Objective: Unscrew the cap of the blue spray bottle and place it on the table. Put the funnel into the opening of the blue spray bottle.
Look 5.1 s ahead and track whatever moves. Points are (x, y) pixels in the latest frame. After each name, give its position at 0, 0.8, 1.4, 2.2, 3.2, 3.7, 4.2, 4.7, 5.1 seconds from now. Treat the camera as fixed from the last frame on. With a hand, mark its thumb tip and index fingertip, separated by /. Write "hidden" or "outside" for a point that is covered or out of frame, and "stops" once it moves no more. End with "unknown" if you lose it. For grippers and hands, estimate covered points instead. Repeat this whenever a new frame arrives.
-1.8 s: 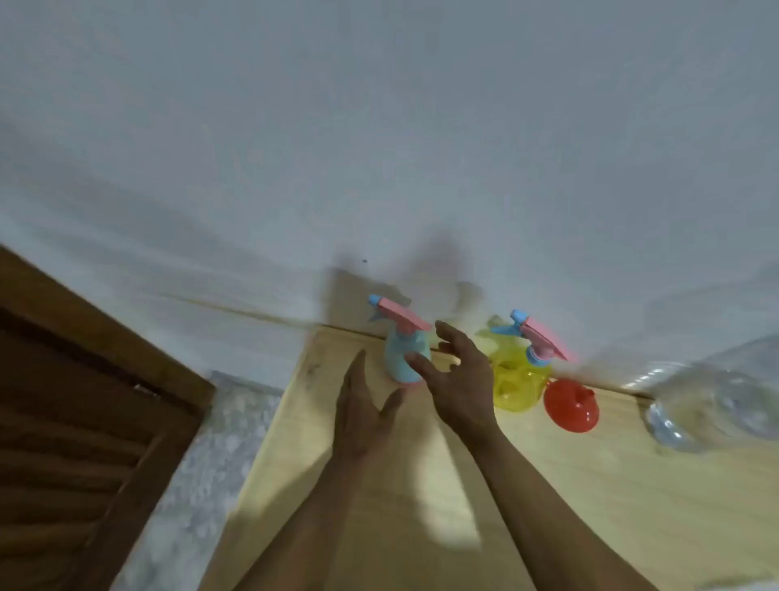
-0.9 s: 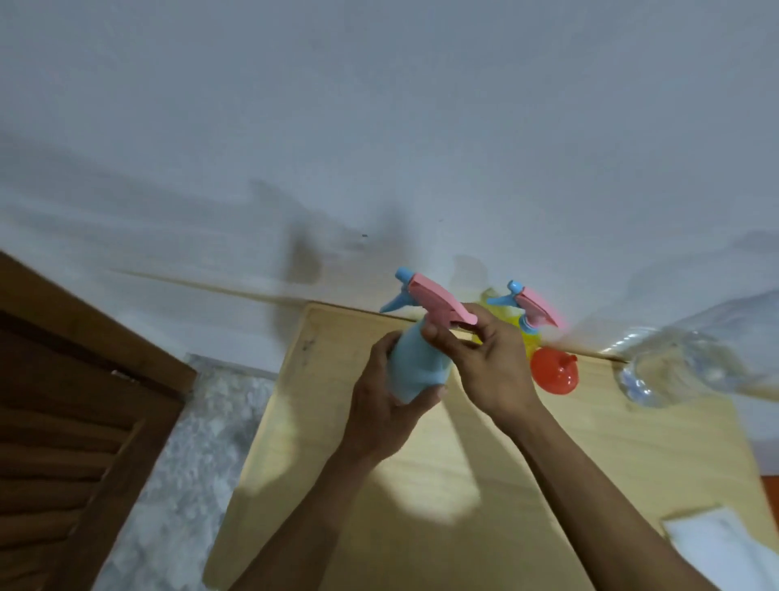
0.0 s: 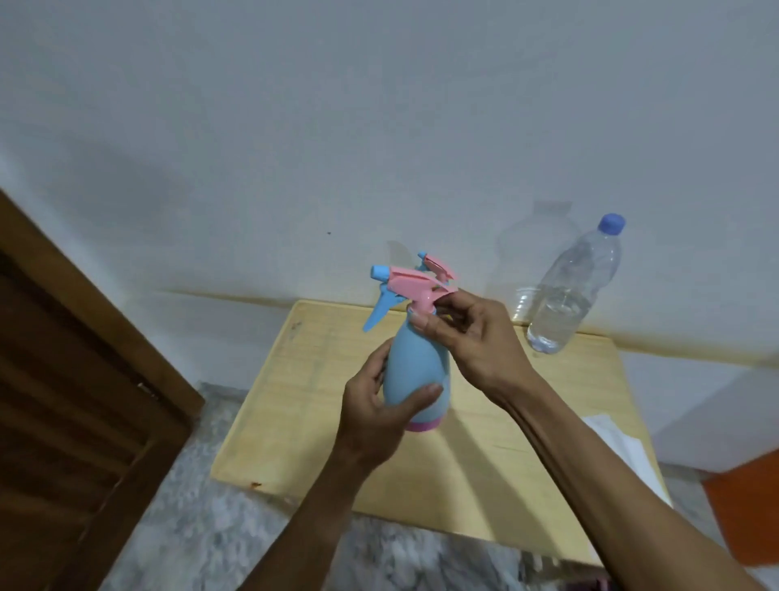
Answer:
blue spray bottle body: (416, 372) (379, 339) (367, 327) (341, 334) (378, 368) (389, 375) stops
pink and blue spray nozzle with tube: (411, 288) (394, 253) (375, 232) (345, 247) (439, 355) (436, 376) stops
red funnel: (478, 330) (478, 330) (478, 330) (478, 330) (478, 330) (478, 330) (478, 330) (474, 328) (487, 312)
left hand: (435, 387)/(408, 341) (400, 353)/(368, 304) (384, 339)/(355, 294) (360, 352)/(334, 305) (390, 379)/(368, 348) (403, 383)/(379, 357) (404, 385)/(379, 356) stops
right hand: (411, 315)/(413, 304) (377, 281)/(387, 271) (369, 262)/(366, 266) (327, 272)/(347, 265) (440, 363)/(446, 370) (443, 376)/(453, 381) (465, 335)/(494, 336) (461, 328)/(486, 326) (475, 308)/(503, 292)

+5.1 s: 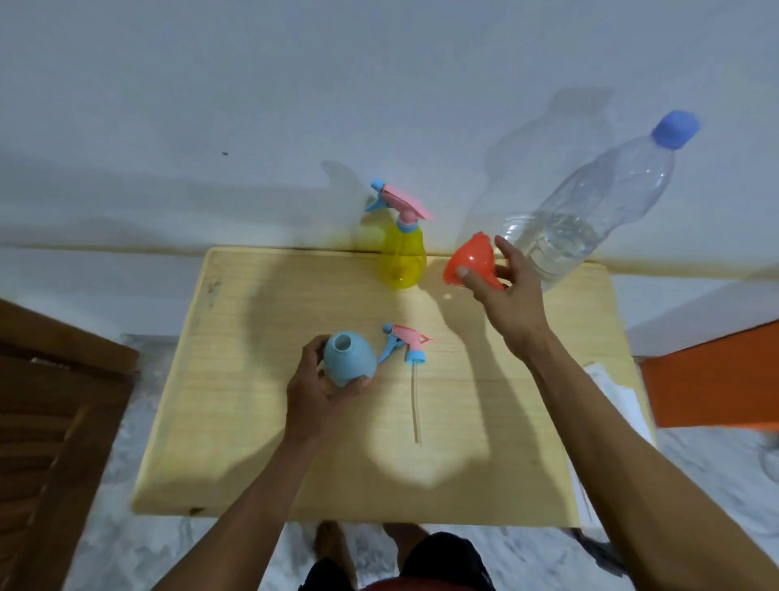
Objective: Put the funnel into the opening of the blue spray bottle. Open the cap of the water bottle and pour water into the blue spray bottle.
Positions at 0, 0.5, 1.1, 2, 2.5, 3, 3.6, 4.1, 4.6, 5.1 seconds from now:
red funnel: (472, 264) (347, 303) (336, 328) (338, 335) stops
clear plastic water bottle: (599, 203) (599, 203) (599, 203) (599, 203) (599, 203) (605, 204) (615, 233) (558, 401) (544, 444) (549, 466)
blue water bottle cap: (674, 129) (674, 129) (674, 129) (674, 129) (674, 129) (674, 124) (724, 146) (668, 369) (631, 435) (644, 452)
left hand: (371, 380)/(333, 337) (369, 380)/(335, 339) (362, 382)/(331, 340) (402, 445)/(387, 434) (588, 279)/(542, 242) (605, 241)/(547, 210) (608, 277)/(547, 237) (555, 435)/(495, 377) (547, 475)/(486, 412) (605, 496)/(517, 393)
right hand: (458, 267)/(494, 235) (336, 340)/(378, 290) (326, 367)/(368, 309) (509, 388)/(530, 364) (710, 176)/(725, 163) (651, 136)/(665, 114) (686, 162)/(718, 125) (623, 368)/(656, 344) (595, 445)/(614, 404) (602, 462)/(630, 418)

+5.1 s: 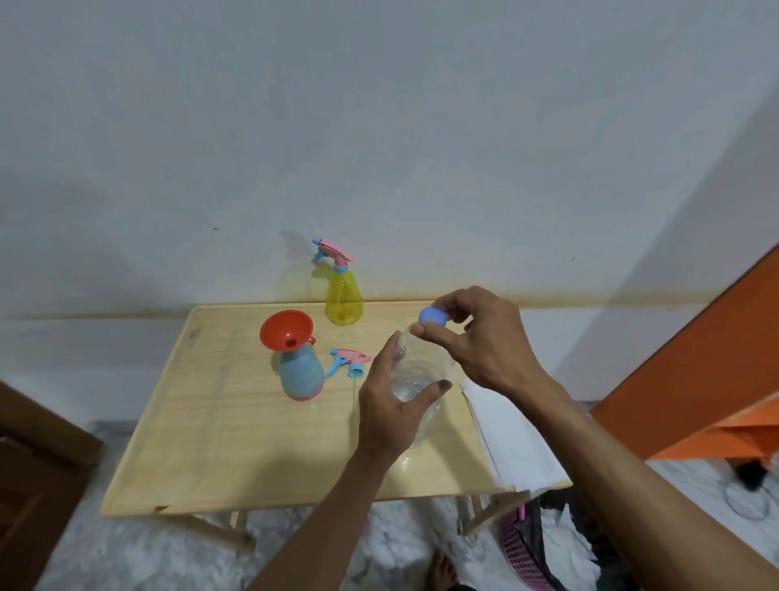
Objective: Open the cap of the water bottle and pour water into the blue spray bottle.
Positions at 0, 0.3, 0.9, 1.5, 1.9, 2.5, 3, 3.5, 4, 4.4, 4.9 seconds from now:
clear plastic water bottle: (420, 380) (423, 377) (422, 377) (423, 376) (421, 373) (422, 370) (422, 372) (424, 376) (414, 354) (407, 284) (381, 290)
blue water bottle cap: (432, 318) (432, 318) (430, 318) (433, 313) (481, 332) (453, 421) stops
left hand: (447, 381)/(395, 335) (443, 381)/(392, 336) (443, 380)/(392, 335) (445, 380)/(392, 334) (446, 380)/(392, 337) (447, 375)/(392, 336) (447, 378)/(390, 336) (324, 343)/(274, 327) (318, 323)/(257, 314) (315, 332)/(268, 316) (310, 337)/(270, 312)
right hand: (412, 326)/(432, 312) (423, 327)/(426, 307) (409, 337)/(426, 303) (413, 324)/(431, 308) (475, 344)/(482, 327) (454, 422)/(456, 413) (443, 421)/(462, 367) (384, 393)/(457, 334) (378, 363)/(432, 308) (376, 296)/(429, 229) (357, 306)/(350, 232)

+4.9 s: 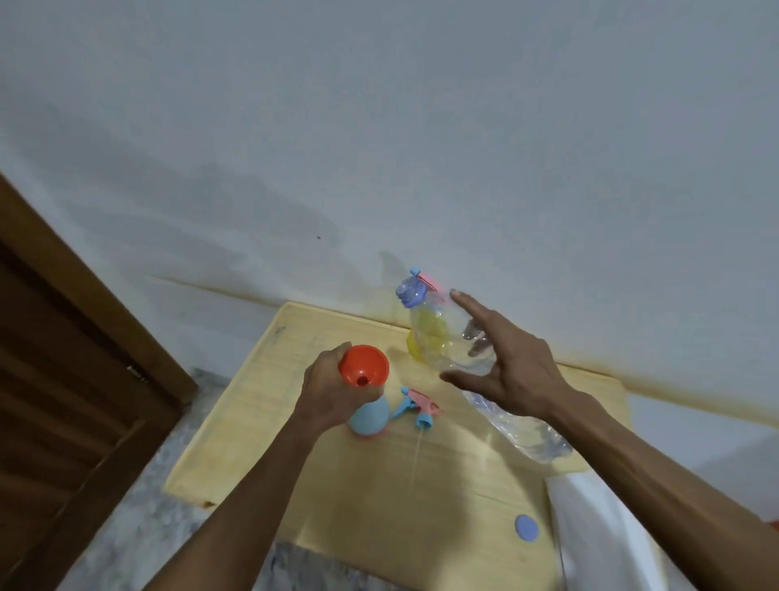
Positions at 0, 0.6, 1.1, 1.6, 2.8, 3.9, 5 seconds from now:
clear plastic water bottle: (477, 369) (471, 393) (483, 400) (483, 401) (485, 401) (523, 424) (535, 443)
right hand: (442, 380)/(456, 297) (436, 396)/(423, 326) (438, 405)/(411, 340) (437, 405)/(407, 342) (438, 406)/(408, 342) (490, 408)/(581, 373) (495, 428)/(600, 410)

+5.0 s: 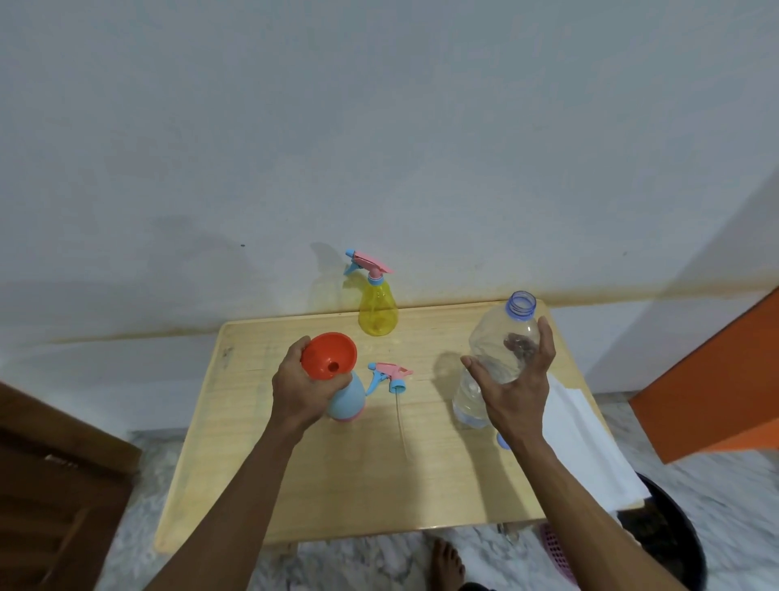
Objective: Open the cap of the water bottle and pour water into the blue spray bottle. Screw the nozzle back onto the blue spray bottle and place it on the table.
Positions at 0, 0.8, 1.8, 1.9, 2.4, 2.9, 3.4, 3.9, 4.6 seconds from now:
blue spray bottle body: (346, 397) (346, 397) (346, 397) (346, 397) (346, 397) (338, 386) (333, 391) (313, 400) (319, 405)
pink and blue spray nozzle with tube: (391, 373) (391, 373) (391, 373) (391, 373) (391, 373) (386, 372) (381, 357) (368, 233) (328, 299)
red funnel: (329, 356) (406, 367) (437, 407) (427, 413) stops
left hand: (351, 373)/(309, 337) (424, 379)/(383, 348) (434, 379)/(416, 392) (412, 390)/(400, 406) (345, 420)/(307, 397) (363, 396)/(325, 370) (356, 403)/(321, 376) (341, 417)/(307, 377) (349, 426)/(321, 368)
right hand: (462, 362)/(537, 316) (464, 366)/(534, 319) (473, 385)/(544, 346) (481, 398)/(533, 386) (391, 366)/(402, 363) (382, 373)/(409, 368) (379, 360)/(405, 365) (348, 256)/(367, 284) (306, 335)/(309, 329)

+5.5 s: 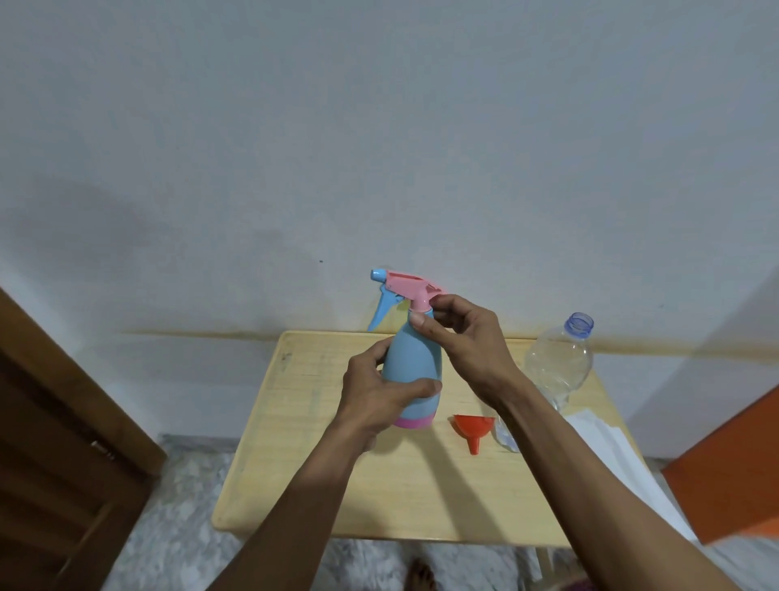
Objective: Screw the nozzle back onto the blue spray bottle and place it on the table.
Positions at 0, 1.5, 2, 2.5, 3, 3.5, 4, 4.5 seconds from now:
blue spray bottle body: (411, 369) (419, 346) (419, 349) (413, 351) (413, 349) (409, 346) (413, 358) (432, 405)
pink and blue spray nozzle with tube: (408, 289) (437, 258) (430, 271) (416, 271) (420, 263) (416, 265) (424, 274) (443, 307)
left hand: (444, 383)/(413, 344) (447, 361)/(420, 321) (446, 364)/(422, 323) (444, 365)/(417, 321) (443, 362)/(417, 318) (445, 355)/(411, 320) (448, 372)/(413, 332) (466, 428)/(430, 368)
right hand: (412, 316)/(418, 310) (429, 292)/(417, 285) (428, 298)/(423, 277) (418, 298)/(411, 284) (419, 295)/(413, 276) (413, 292)/(409, 278) (415, 303)/(417, 296) (414, 308)/(411, 314)

